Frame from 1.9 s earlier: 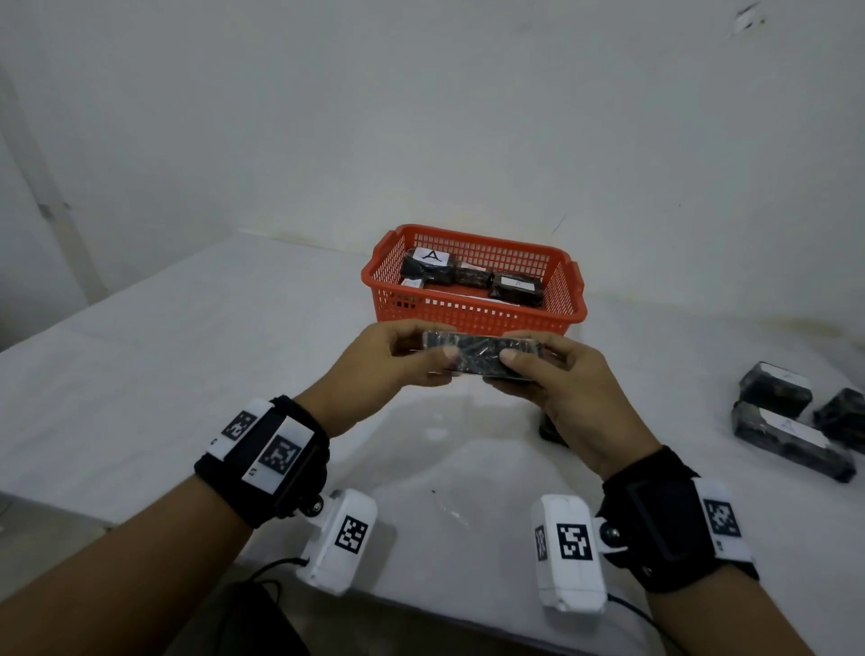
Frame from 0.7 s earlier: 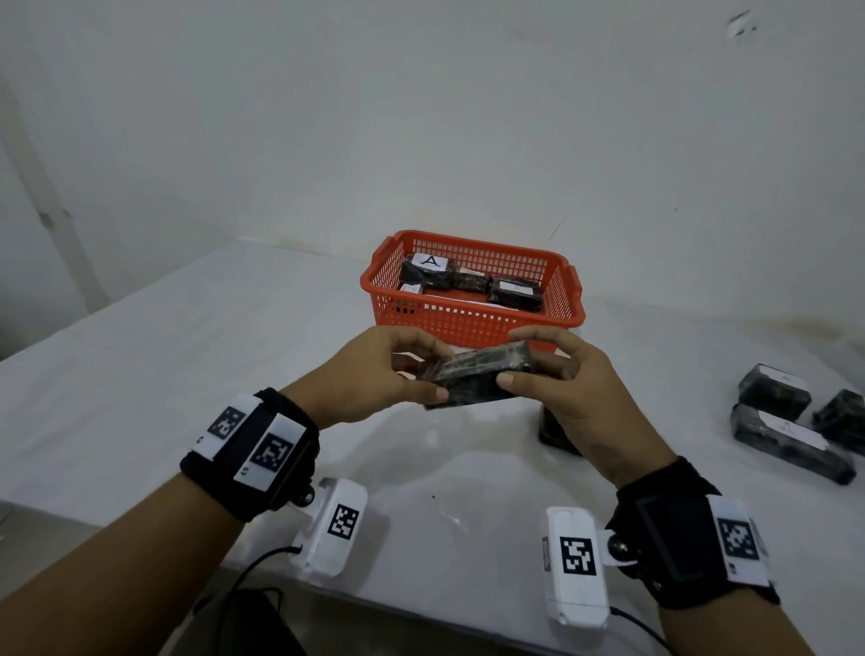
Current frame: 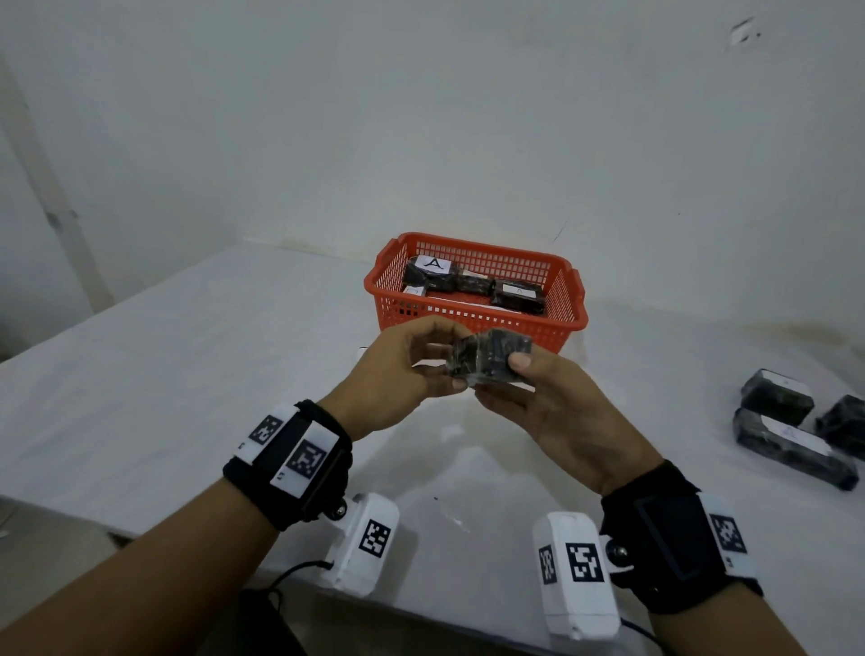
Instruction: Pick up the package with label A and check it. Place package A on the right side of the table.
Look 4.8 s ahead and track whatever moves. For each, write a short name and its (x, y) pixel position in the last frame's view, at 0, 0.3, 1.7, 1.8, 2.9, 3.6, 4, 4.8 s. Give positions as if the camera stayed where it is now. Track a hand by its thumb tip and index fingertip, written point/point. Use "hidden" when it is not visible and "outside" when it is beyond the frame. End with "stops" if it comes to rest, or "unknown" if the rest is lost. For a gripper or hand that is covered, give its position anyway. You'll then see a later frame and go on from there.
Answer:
long black package labeled A: (489, 358) (490, 368) (494, 369) (489, 371) (517, 376) (518, 374) (508, 353) outside
left hand: (464, 380)/(471, 340) (485, 392)/(477, 335) (498, 388)/(490, 343) (495, 392)/(488, 341) (506, 354)/(518, 353) (510, 348)/(519, 362) (488, 307)/(520, 334) (842, 402)/(794, 420)
right hand: (508, 361)/(480, 341) (501, 375)/(491, 342) (505, 386)/(492, 347) (498, 388)/(490, 345) (523, 361)/(498, 357) (526, 355)/(501, 359) (525, 378)/(524, 348) outside

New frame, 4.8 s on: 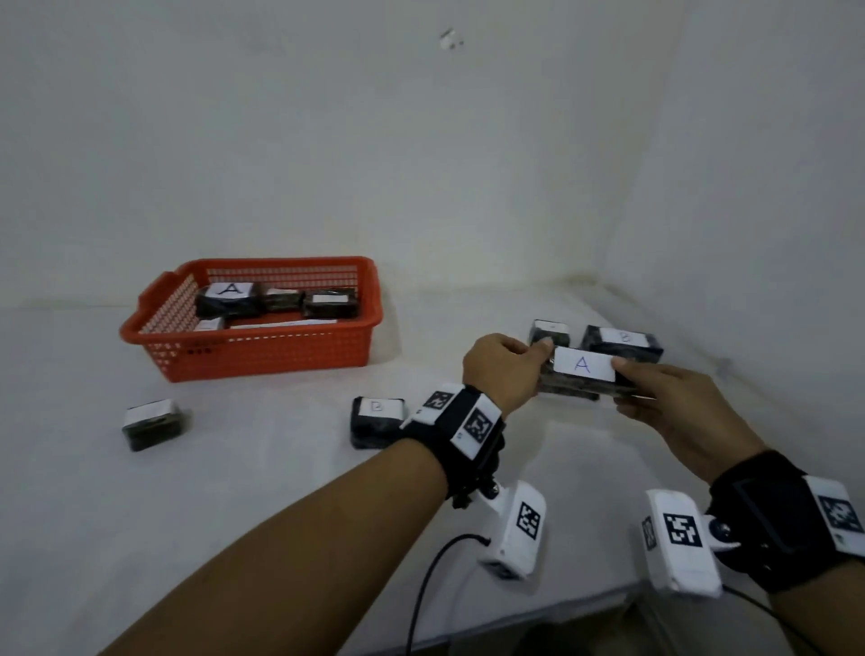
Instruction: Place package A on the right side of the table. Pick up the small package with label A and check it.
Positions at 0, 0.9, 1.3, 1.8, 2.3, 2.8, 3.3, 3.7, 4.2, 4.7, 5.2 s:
long black package labeled A: (587, 371) (664, 392) (659, 393) (661, 394) (661, 394) hidden hidden hidden hidden hidden hidden
small dark package labeled A: (153, 425) (153, 425) (153, 425) (153, 425) (153, 425) (153, 425) (180, 414) (194, 396) (246, 371) stops
left hand: (559, 337)/(538, 361) (631, 369)/(608, 372) (637, 377)/(602, 380) (612, 372)/(597, 378) (403, 347)/(398, 347) (150, 440)/(140, 393) (161, 438)/(158, 421) (175, 413)/(176, 370) (217, 385)/(219, 353) (222, 394)/(214, 357) (219, 377)/(227, 355)
right hand: (619, 362)/(610, 369) (679, 383)/(699, 399) (674, 384)/(691, 399) (682, 357)/(692, 362) (418, 345)/(430, 317) (175, 435)/(190, 377) (184, 431)/(182, 399) (185, 403)/(191, 382) (237, 384)/(232, 360) (230, 376)/(240, 366) (236, 372)/(245, 358)

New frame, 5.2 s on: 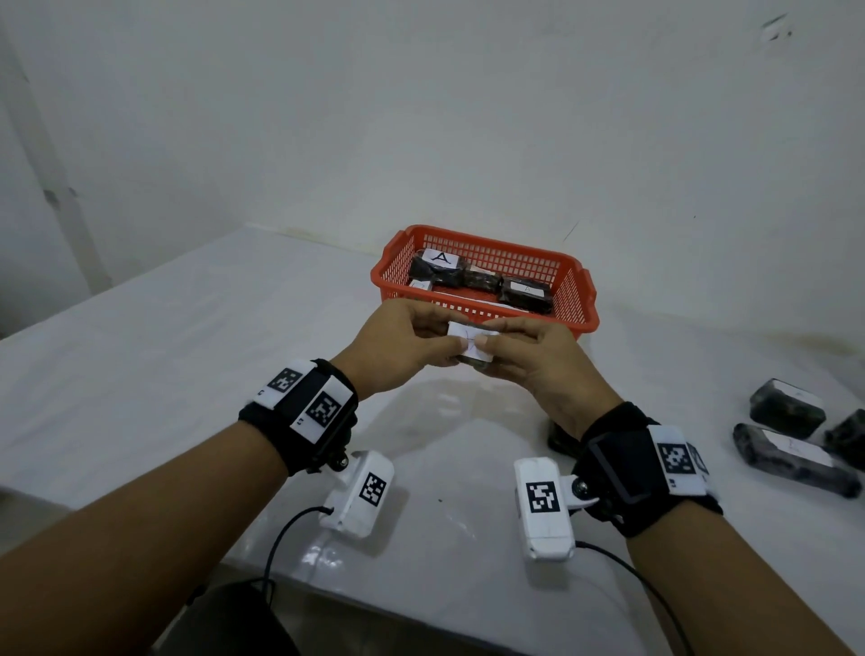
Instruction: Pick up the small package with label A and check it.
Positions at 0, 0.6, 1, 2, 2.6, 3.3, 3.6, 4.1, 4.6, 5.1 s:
small dark package labeled A: (472, 342) (472, 340) (476, 338) (476, 347) (478, 343) (503, 334) (493, 338) (499, 340) stops
left hand: (465, 341)/(471, 322) (468, 350)/(465, 322) (464, 340)/(471, 319) (459, 340)/(469, 325) (464, 341)/(469, 327) (492, 333)/(491, 308) (476, 333)/(485, 319) (484, 341)/(489, 319) (492, 359)/(491, 311) (495, 347)/(491, 316)
right hand: (479, 341)/(481, 329) (480, 344)/(479, 331) (489, 343)/(490, 326) (487, 343)/(488, 333) (489, 340)/(494, 322) (506, 326)/(499, 321) (505, 338)/(495, 325) (505, 343)/(499, 321) (508, 333)/(507, 319) (516, 330)/(507, 326)

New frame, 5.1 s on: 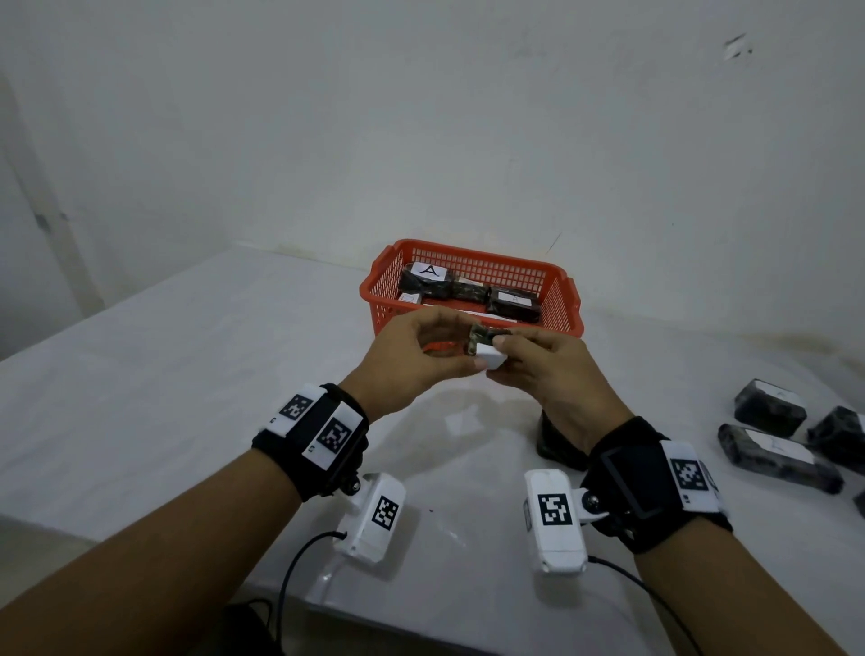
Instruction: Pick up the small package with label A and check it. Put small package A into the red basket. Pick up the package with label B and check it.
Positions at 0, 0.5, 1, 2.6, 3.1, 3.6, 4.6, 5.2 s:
small dark package labeled A: (489, 348) (479, 356) (468, 357) (473, 275) (472, 284) (473, 284) (470, 298) (470, 298)
left hand: (479, 357)/(475, 327) (467, 338)/(473, 334) (469, 338)/(467, 338) (467, 269)/(459, 275) (468, 281)/(461, 281) (466, 292)/(461, 286) (541, 258)/(537, 248) (566, 417)/(565, 355)
right hand: (500, 340)/(491, 336) (488, 345)/(487, 339) (473, 350)/(481, 319) (480, 272)/(490, 275) (482, 289)/(494, 288) (482, 294)/(492, 296) (532, 283)/(542, 257) (585, 460)/(600, 377)

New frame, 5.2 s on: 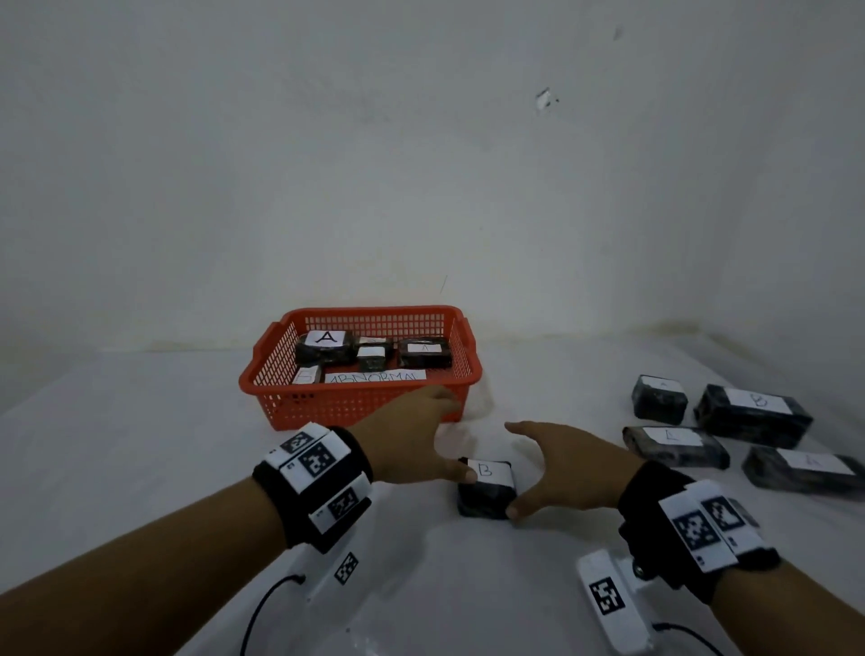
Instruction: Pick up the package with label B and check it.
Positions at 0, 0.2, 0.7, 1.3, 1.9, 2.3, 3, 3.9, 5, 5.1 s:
squarish black package labeled B: (487, 488) (487, 486) (489, 480) (460, 408) (437, 427) (432, 444) (420, 440) (429, 458) (429, 472) (427, 462)
left hand: (476, 472)/(466, 402) (485, 515)/(468, 437) (486, 517)/(481, 470) (452, 429)/(452, 388) (417, 444)/(423, 409) (406, 445)/(417, 423) (405, 464)/(403, 413) (406, 452)/(410, 413) (411, 478)/(416, 439) (412, 482)/(414, 441)
right hand: (505, 511)/(505, 415) (506, 522)/(502, 427) (498, 517)/(491, 467) (461, 431)/(463, 397) (447, 442)/(445, 411) (441, 454)/(440, 422) (433, 444)/(430, 417) (429, 468)/(437, 431) (444, 464)/(435, 446) (444, 458)/(429, 448)

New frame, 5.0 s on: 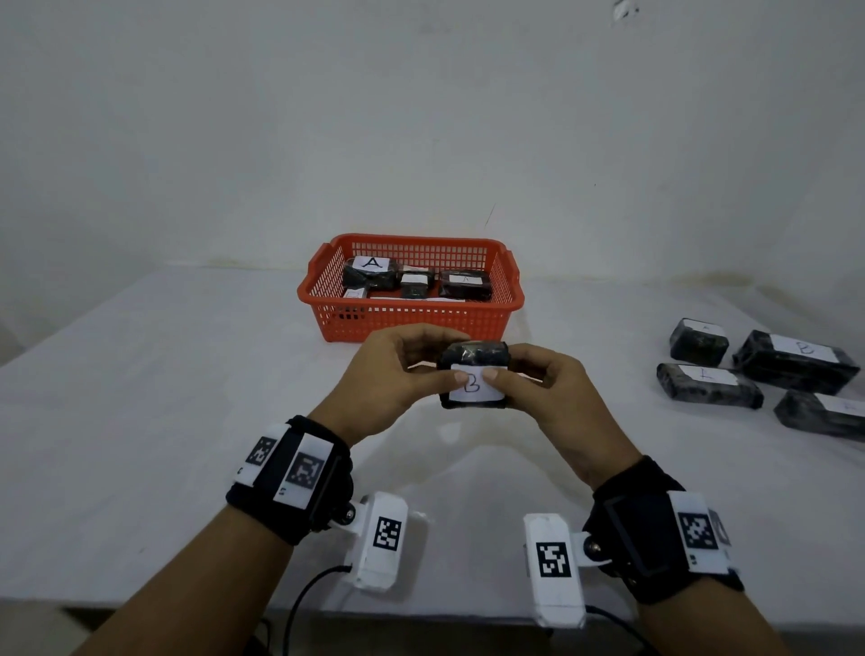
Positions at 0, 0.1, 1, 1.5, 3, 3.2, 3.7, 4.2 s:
squarish black package labeled B: (474, 375) (473, 364) (485, 367) (481, 370) (477, 390) (476, 385) (483, 377) (497, 357)
left hand: (460, 375)/(466, 342) (460, 379)/(465, 343) (469, 362)/(467, 338) (467, 368)/(464, 340) (456, 367)/(464, 346) (453, 362)/(461, 340) (464, 381)/(469, 346) (479, 363)/(477, 331)
right hand: (491, 366)/(481, 352) (492, 358)/(476, 354) (493, 366)/(490, 344) (492, 365)/(488, 346) (490, 370)/(484, 353) (482, 389)/(482, 363) (501, 358)/(489, 346) (505, 366)/(503, 338)

